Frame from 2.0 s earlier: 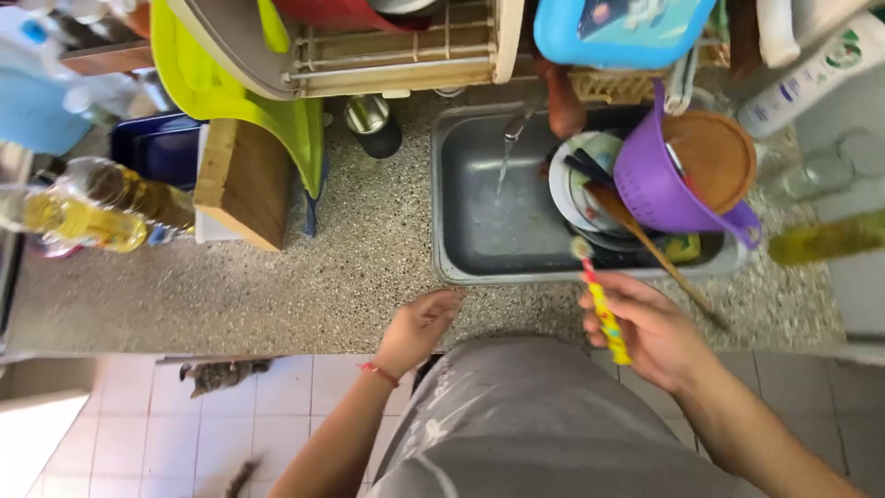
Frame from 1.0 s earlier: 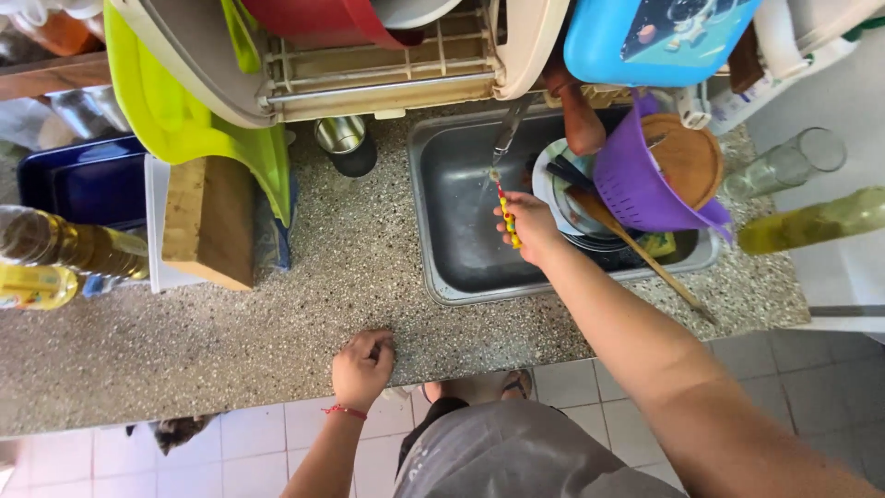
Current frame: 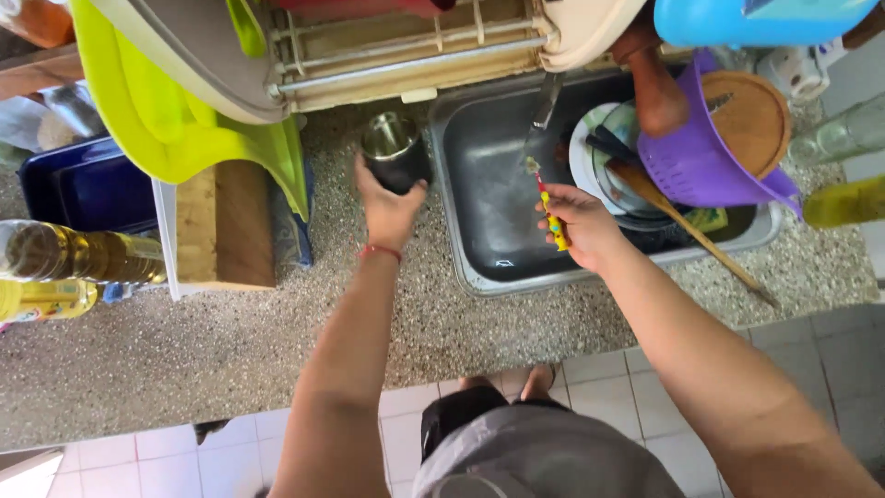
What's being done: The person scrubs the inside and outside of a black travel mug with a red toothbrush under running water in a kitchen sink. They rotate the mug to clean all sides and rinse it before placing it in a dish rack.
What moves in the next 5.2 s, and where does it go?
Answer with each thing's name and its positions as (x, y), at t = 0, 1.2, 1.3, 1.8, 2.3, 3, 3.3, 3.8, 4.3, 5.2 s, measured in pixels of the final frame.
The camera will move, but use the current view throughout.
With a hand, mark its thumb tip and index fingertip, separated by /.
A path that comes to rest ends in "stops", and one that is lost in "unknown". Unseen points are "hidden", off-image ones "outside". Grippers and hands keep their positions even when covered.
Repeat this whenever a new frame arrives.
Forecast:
black travel mug with steel rim: (396, 154) (611, 270) (615, 266) (595, 257) (592, 243) (596, 245) (601, 251) (593, 252) (598, 247) (592, 243)
red and yellow toothbrush: (546, 203) (681, 287) (687, 258) (637, 278) (632, 264) (631, 267) (636, 278) (676, 240) (647, 279) (641, 267)
left hand: (430, 183)/(365, 148) (646, 329)/(603, 219) (653, 326)/(600, 219) (610, 304)/(586, 199) (599, 283)/(589, 179) (596, 286)/(603, 186) (606, 295)/(616, 185) (611, 312)/(584, 189) (605, 304)/(593, 180) (607, 301)/(591, 176)
right hand: (544, 204)/(540, 192) (701, 287)/(683, 282) (711, 259)/(696, 254) (676, 273)/(643, 276) (685, 265)/(648, 261) (678, 268)/(641, 262) (690, 274)/(645, 268) (715, 248)/(687, 237) (697, 266)/(658, 270) (692, 269)/(654, 263)

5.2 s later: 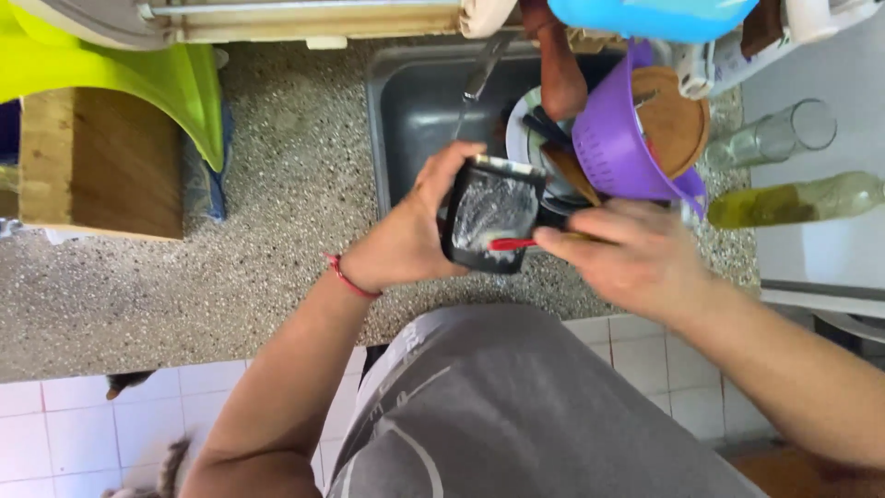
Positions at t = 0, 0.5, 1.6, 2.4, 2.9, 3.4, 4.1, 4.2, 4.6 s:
red and yellow toothbrush: (531, 242) (525, 249) (532, 235) (520, 248) (526, 250) (537, 256) (553, 216) (558, 231) (529, 249)
left hand: (492, 271)/(484, 144) (488, 272)/(486, 140) (493, 261)/(488, 133) (491, 276)/(488, 148) (490, 278)/(488, 147) (480, 283)/(493, 145) (492, 278)/(505, 147) stops
right hand: (575, 247)/(542, 239) (568, 243)/(531, 242) (586, 228)/(551, 221) (553, 243)/(533, 240) (554, 249)/(539, 243) (564, 243)/(548, 247) (593, 209)/(569, 209) (589, 229)/(582, 232) (568, 249)/(544, 242)

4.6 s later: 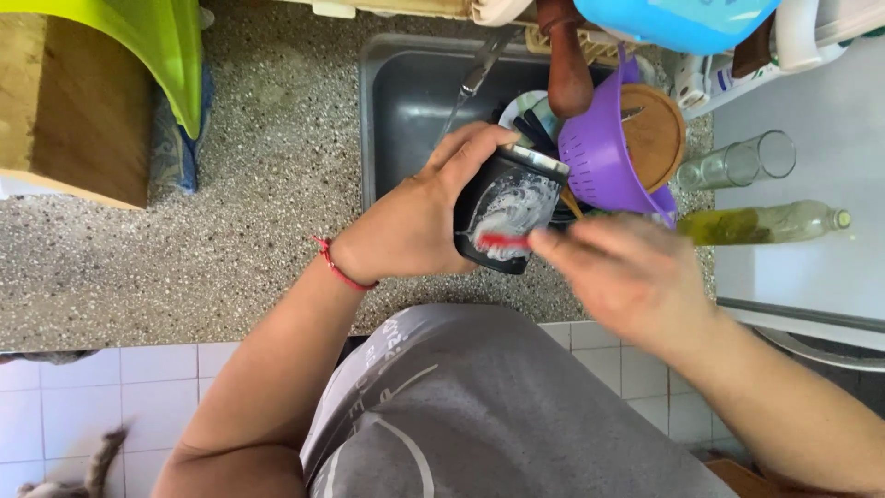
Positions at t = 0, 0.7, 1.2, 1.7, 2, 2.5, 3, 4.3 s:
black travel mug with steel rim: (509, 208) (500, 216) (505, 213) (505, 209) (504, 220) (480, 193) (434, 165) (425, 151)
red and yellow toothbrush: (526, 243) (532, 234) (546, 211) (547, 212) (564, 218) (534, 210) (468, 194) (448, 171)
left hand: (493, 270)/(515, 133) (493, 276)/(507, 148) (486, 277)/(506, 136) (492, 273)/(507, 141) (488, 284)/(512, 153) (471, 249)/(464, 125) (409, 132)/(421, 109) (432, 128)/(429, 112)
right hand: (562, 246)/(542, 236) (572, 236)/(548, 228) (573, 209)/(566, 209) (589, 210)/(562, 201) (589, 221)/(581, 219) (545, 216)/(540, 205) (468, 198)/(465, 185) (442, 174)/(449, 178)

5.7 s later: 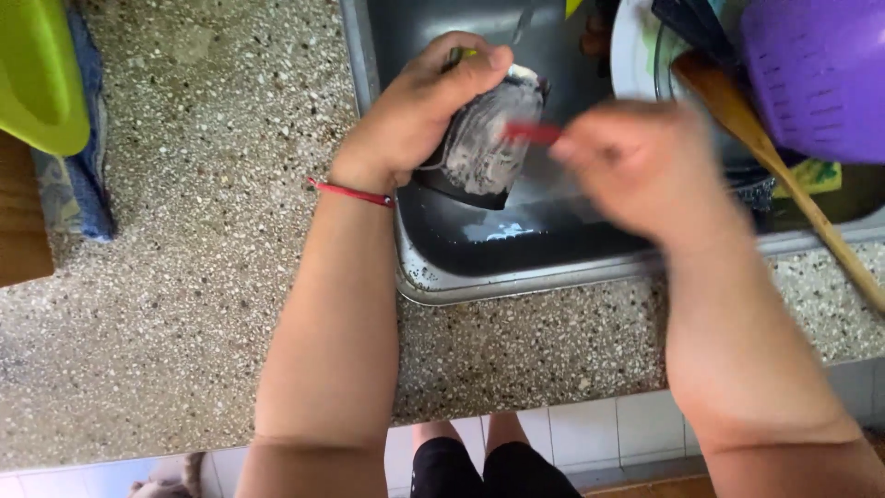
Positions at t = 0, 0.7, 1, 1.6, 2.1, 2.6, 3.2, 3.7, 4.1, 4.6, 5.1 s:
black travel mug with steel rim: (487, 136) (457, 154) (450, 139) (473, 134) (473, 135) (478, 137) (484, 139) (474, 137) (470, 133) (476, 132) (477, 136)
red and yellow toothbrush: (553, 136) (561, 42) (567, 46) (521, 169) (537, 169) (556, 137) (561, 128) (539, 152) (541, 157) (565, 148) (573, 126)
left hand: (503, 56)/(500, 64) (465, 68)/(477, 78) (436, 43)/(472, 59) (473, 52)/(472, 66) (479, 54)/(477, 67) (489, 59)/(493, 64) (499, 64)/(491, 76) (483, 58)/(478, 74) (470, 46)/(466, 75) (478, 55)/(471, 71) (477, 57)/(495, 78)
right hand: (557, 145)/(565, 156) (576, 54)/(576, 103) (579, 53)/(577, 99) (511, 177)/(519, 168) (535, 170)/(544, 178) (557, 135)/(565, 152) (560, 129)/(571, 147) (544, 164)/(551, 177) (544, 157)/(548, 157) (554, 155)/(565, 156) (558, 145)/(565, 149)

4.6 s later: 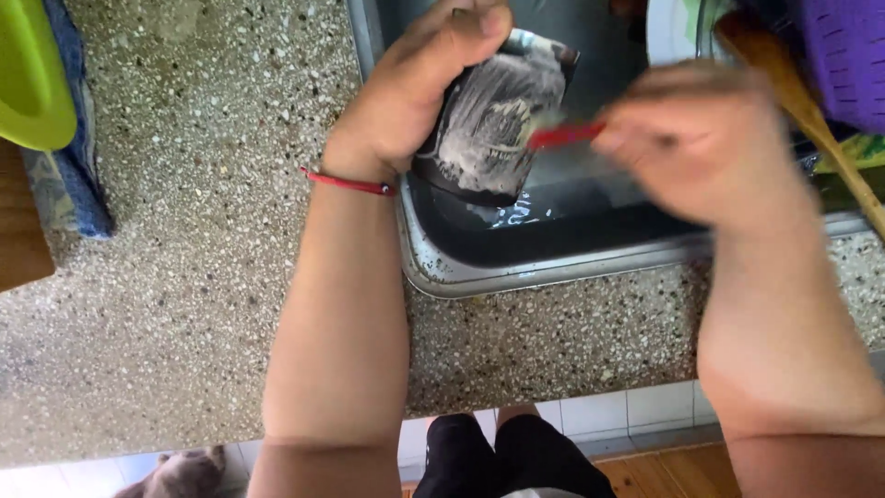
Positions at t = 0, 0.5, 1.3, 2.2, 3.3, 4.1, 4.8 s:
black travel mug with steel rim: (495, 118) (495, 122) (503, 114) (511, 119) (554, 14) (537, 7) (573, 82)
red and yellow toothbrush: (592, 131) (602, 107) (571, 135) (561, 167) (638, 29) (628, 30) (690, 64)
left hand: (500, 27)/(489, 46) (498, 30)/(516, 53) (525, 31)/(521, 36) (511, 20)/(518, 33) outside outside (607, 185)/outside
right hand: (580, 140)/(591, 140) (585, 129)/(592, 132) (564, 143)/(578, 161) (567, 148)/(568, 151) (591, 46)/(620, 49) (577, 47)/(613, 57) (664, 63)/(629, 89)

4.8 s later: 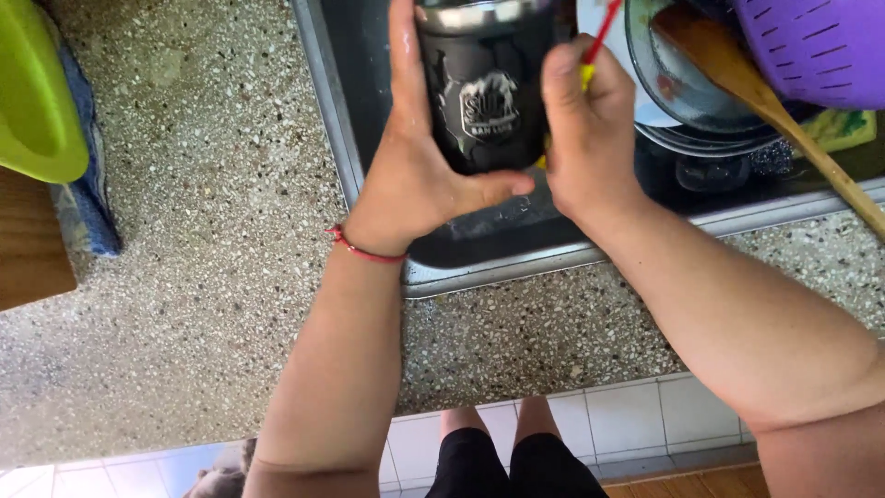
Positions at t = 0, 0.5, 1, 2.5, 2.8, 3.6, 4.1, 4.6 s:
black travel mug with steel rim: (487, 86) (501, 94) (493, 87) (466, 94) (471, 95) (469, 101) (454, 99) (450, 92)
red and yellow toothbrush: (590, 58) (617, 78) (595, 43) (541, 102) (514, 121) (525, 100) (521, 106) (508, 113)
left hand: (537, 178)/outside (521, 188)/(426, 2) (520, 173)/outside (488, 153)/(440, 40) (486, 153)/(431, 29) (480, 153)/(432, 48) (473, 141)/(437, 49) (478, 139)/(428, 26)
right hand: (557, 60)/(549, 87) (587, 69)/(565, 96) (576, 50)/(537, 72) (541, 116)/(572, 140) (539, 105)/(562, 127) (520, 109)/(570, 144) (533, 99)/(556, 130) (526, 91)/(547, 128)

